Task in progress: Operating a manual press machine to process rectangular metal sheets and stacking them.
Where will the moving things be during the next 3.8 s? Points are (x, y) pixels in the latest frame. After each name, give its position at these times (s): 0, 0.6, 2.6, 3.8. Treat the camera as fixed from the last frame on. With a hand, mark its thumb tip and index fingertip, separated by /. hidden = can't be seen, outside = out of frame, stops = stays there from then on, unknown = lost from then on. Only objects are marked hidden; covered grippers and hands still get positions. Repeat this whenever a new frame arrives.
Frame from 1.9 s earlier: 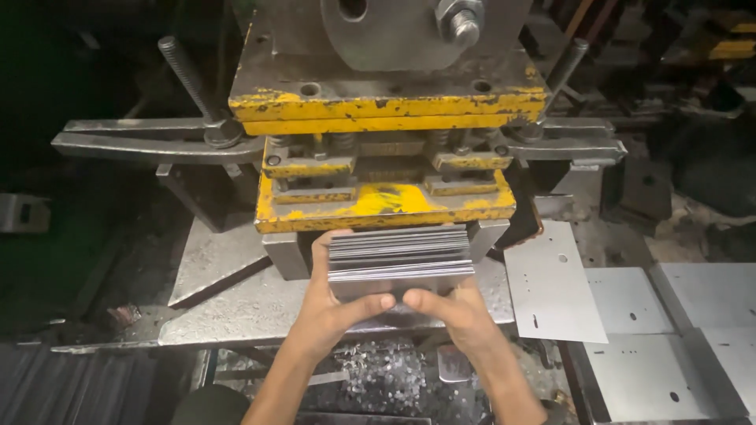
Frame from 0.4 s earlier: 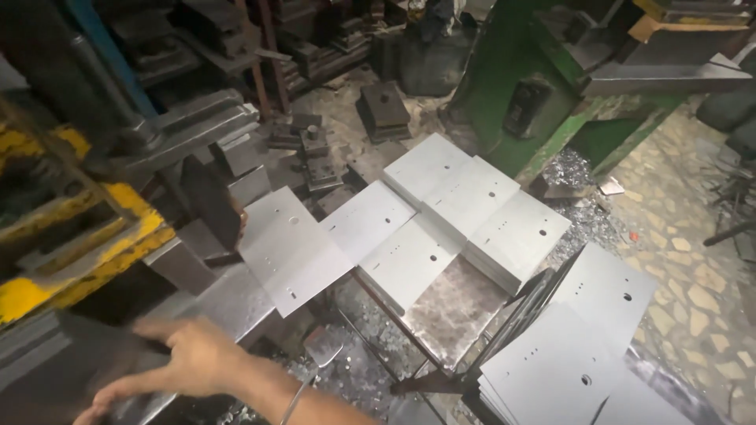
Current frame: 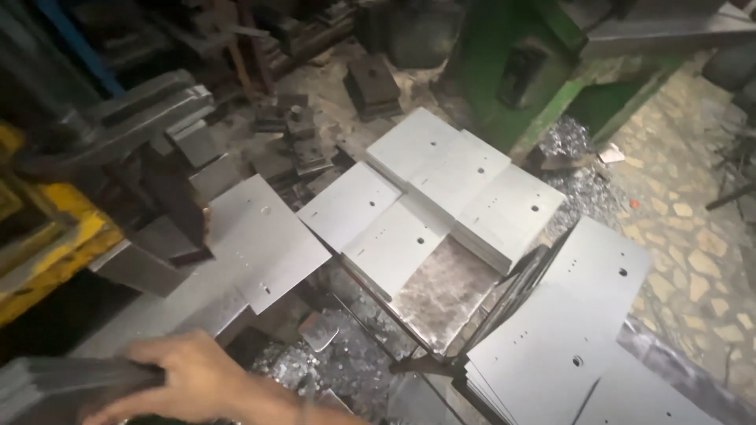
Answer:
stack of punched metal sheets: (71, 390) (383, 381) (440, 308) hidden

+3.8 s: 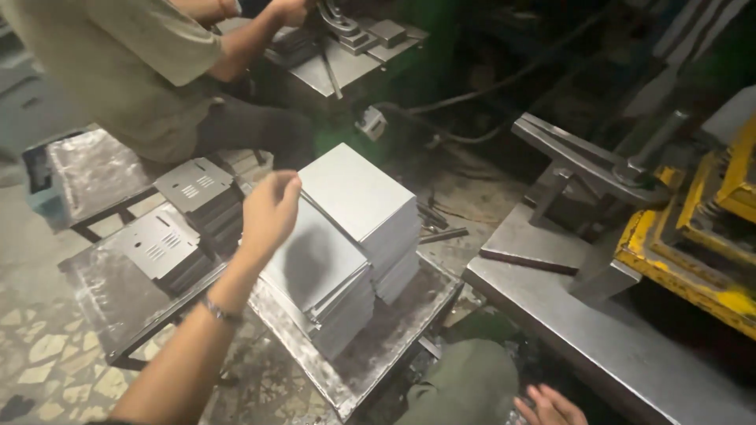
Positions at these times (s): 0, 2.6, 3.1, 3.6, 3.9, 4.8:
bundle of blank metal sheets: (307, 254) (249, 260) (305, 292) (384, 310) (435, 241) (433, 211)
right hand: (545, 395)/(539, 382) (269, 276)/(281, 284) (314, 305)/(329, 297) (394, 318)/(398, 299) (438, 233)/(439, 235) (479, 202)/(496, 182)

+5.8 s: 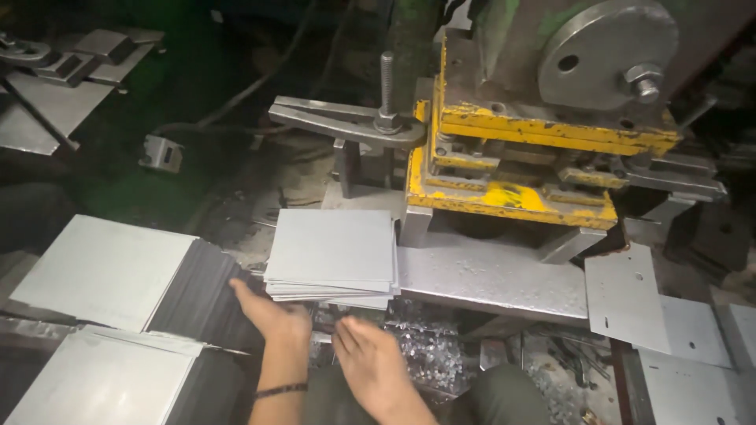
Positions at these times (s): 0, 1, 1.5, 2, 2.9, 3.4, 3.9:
bundle of blank metal sheets: (333, 254) (333, 254) (333, 254) (335, 223) (338, 216) (336, 219) (338, 224)
left hand: (232, 281)/(266, 261) (247, 242)/(274, 234) (219, 227)/(256, 223) (245, 203)/(275, 203) (292, 193)/(277, 203) (294, 201)/(283, 209) (286, 190)/(288, 211)
right hand: (360, 324)/(350, 319) (369, 302)/(382, 295) (375, 289)/(410, 273) (373, 288)/(403, 265) (374, 277)/(395, 265) (377, 271)/(396, 270) (372, 275)/(395, 257)

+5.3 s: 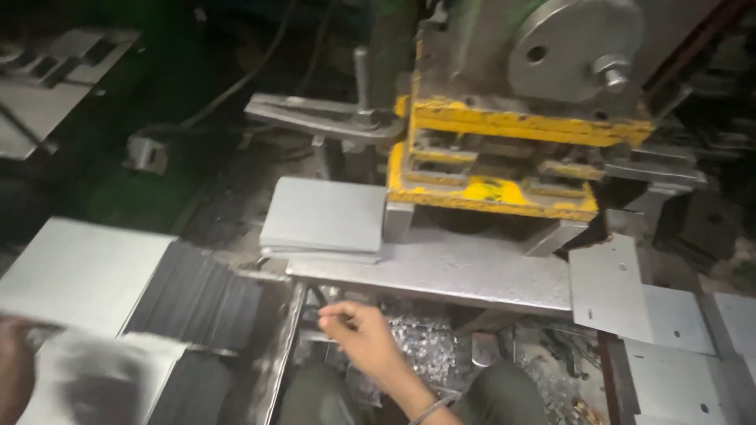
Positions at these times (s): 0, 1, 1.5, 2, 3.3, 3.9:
bundle of blank metal sheets: (100, 384) (138, 387) (185, 422) (281, 377) (323, 203) (331, 221)
left hand: (49, 339)/(44, 349) (99, 355)/(41, 379) unknown
right hand: (325, 320)/(323, 312) (182, 404)/(224, 404) (227, 417)/(231, 399) (327, 387)/(326, 367) (382, 196)/(366, 216) (412, 245)/(409, 239)

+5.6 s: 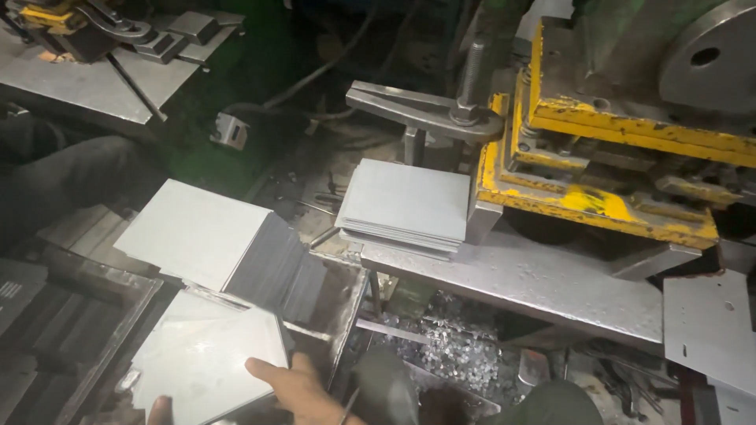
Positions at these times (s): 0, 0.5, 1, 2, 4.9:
bundle of blank metal sheets: (215, 366) (249, 358) (355, 295) (395, 188) (417, 182)
bundle of blank metal sheets: hidden hidden (207, 323) (207, 323) (371, 303)
right hand: (252, 363)/(274, 359) (295, 384)/(290, 364) (399, 313)/(393, 303) (434, 205)/(418, 198) (419, 322)/(408, 304)

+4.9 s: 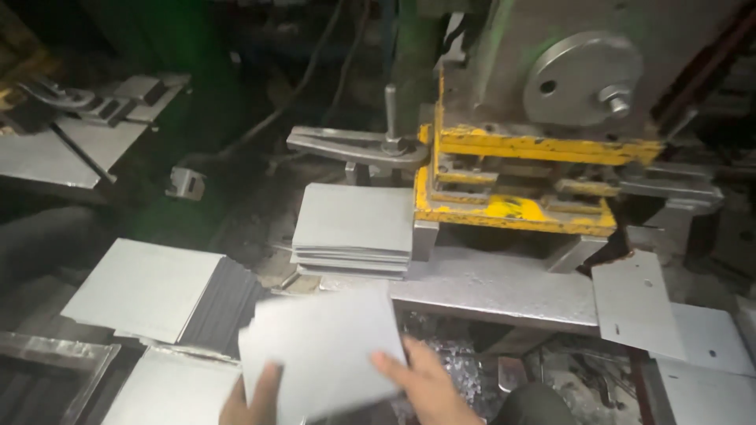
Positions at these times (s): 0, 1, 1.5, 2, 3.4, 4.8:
bundle of blank metal sheets: (321, 351) (326, 218) (297, 219) hidden (341, 221) (341, 221)
single blank metal sheet: hidden hidden hidden hidden (493, 210) (491, 187)
right hand: (374, 360)/(364, 342) (373, 238)/(368, 241) (523, 331)/(517, 330) (509, 328)/(503, 329) (499, 225)/(490, 227) (495, 192)/(488, 197)

